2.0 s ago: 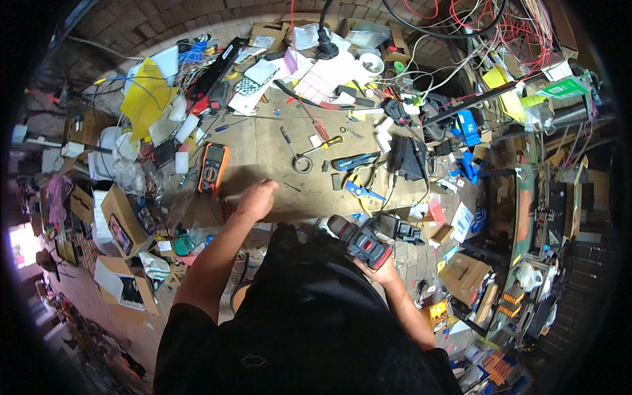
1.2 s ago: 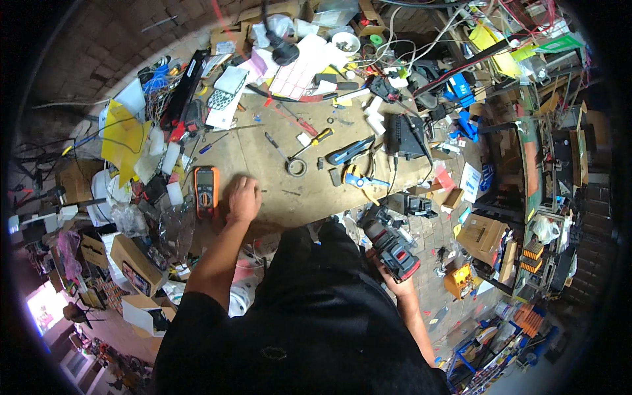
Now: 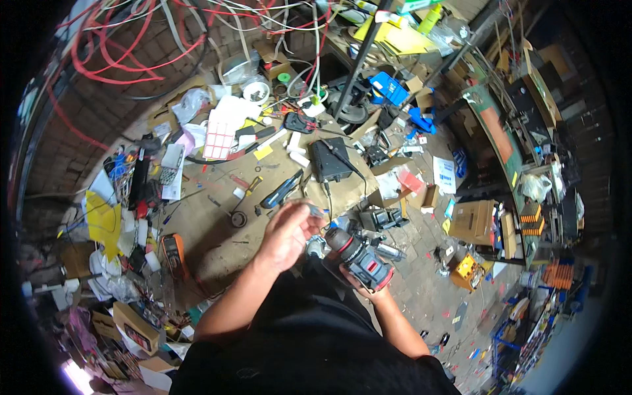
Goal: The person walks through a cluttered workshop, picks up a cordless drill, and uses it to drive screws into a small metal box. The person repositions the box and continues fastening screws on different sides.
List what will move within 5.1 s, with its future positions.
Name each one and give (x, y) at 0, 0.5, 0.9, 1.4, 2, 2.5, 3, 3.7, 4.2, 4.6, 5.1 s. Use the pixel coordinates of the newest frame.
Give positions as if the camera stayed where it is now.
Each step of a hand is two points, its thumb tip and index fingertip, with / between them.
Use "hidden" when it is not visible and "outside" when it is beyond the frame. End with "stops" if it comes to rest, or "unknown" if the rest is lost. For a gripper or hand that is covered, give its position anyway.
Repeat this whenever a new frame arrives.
black and red cordless drill: (360, 261) (361, 261) (353, 283) (349, 321) (411, 342) (442, 351) (448, 353) (479, 368) (493, 368) (517, 352) (534, 333)
metal step drill bit: (315, 210) (310, 243) (301, 263) (328, 272) (417, 304) (458, 314) (471, 321) (496, 346) (505, 352) (525, 338) (541, 318)
left hand: (300, 207)/(308, 203) (306, 242)/(310, 235) (301, 264)/(308, 261) (329, 272)/(338, 280) (428, 297)/(427, 307) (472, 324)/(468, 324) (477, 333)/(474, 332) (499, 357)/(498, 355) (507, 360)/(508, 359) (529, 345)/(528, 345) (543, 325)/(541, 328)
right hand: (342, 272)/(346, 262) (338, 274)/(338, 263) (327, 296)/(330, 284) (327, 316)/(333, 307) (386, 334)/(397, 328) (432, 342)/(438, 338) (440, 345)/(445, 345) (474, 359)/(474, 359) (491, 358)/(491, 358) (512, 345)/(514, 344) (530, 328)/(532, 326)

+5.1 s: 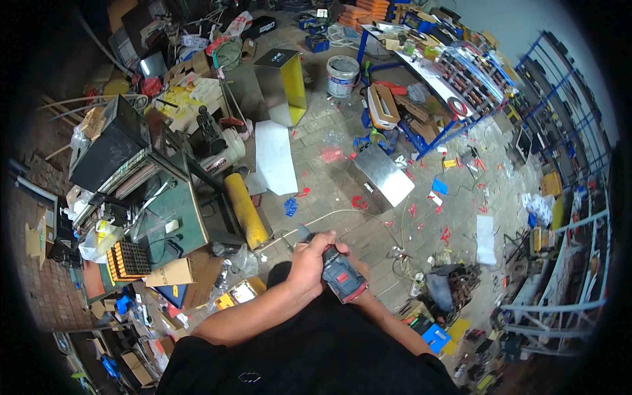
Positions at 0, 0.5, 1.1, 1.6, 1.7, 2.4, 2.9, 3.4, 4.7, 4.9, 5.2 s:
black and red cordless drill: (343, 275) (377, 140) (352, 69) (316, 49) (313, 50) (305, 55) stops
metal step drill bit: (304, 232) (348, 120) (317, 74) (303, 55) (300, 58) (297, 63) (296, 66) (296, 64) hidden hidden hidden
left hand: (331, 232)/(339, 242) (318, 125)/(322, 133) (292, 126)/(284, 133) (293, 93)/(284, 98) (290, 83)/(278, 86) stops
right hand: (324, 275)/(329, 257) (365, 150)/(367, 147) (349, 73)/(351, 72) (318, 52)/(319, 50) (315, 53)/(316, 51) (308, 54)/(310, 54) stops

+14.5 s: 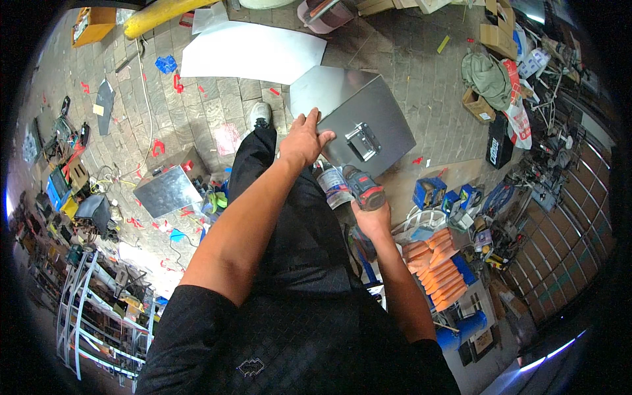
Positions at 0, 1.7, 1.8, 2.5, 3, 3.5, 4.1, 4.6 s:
black and red cordless drill: (364, 189) (366, 192) (366, 192) (374, 198) (362, 191) stops
right hand: (352, 201)/(363, 199) (351, 204)/(357, 197) (351, 204)/(357, 197) (356, 208)/(360, 212) (346, 202)/(355, 195) (348, 198)/(357, 192) stops

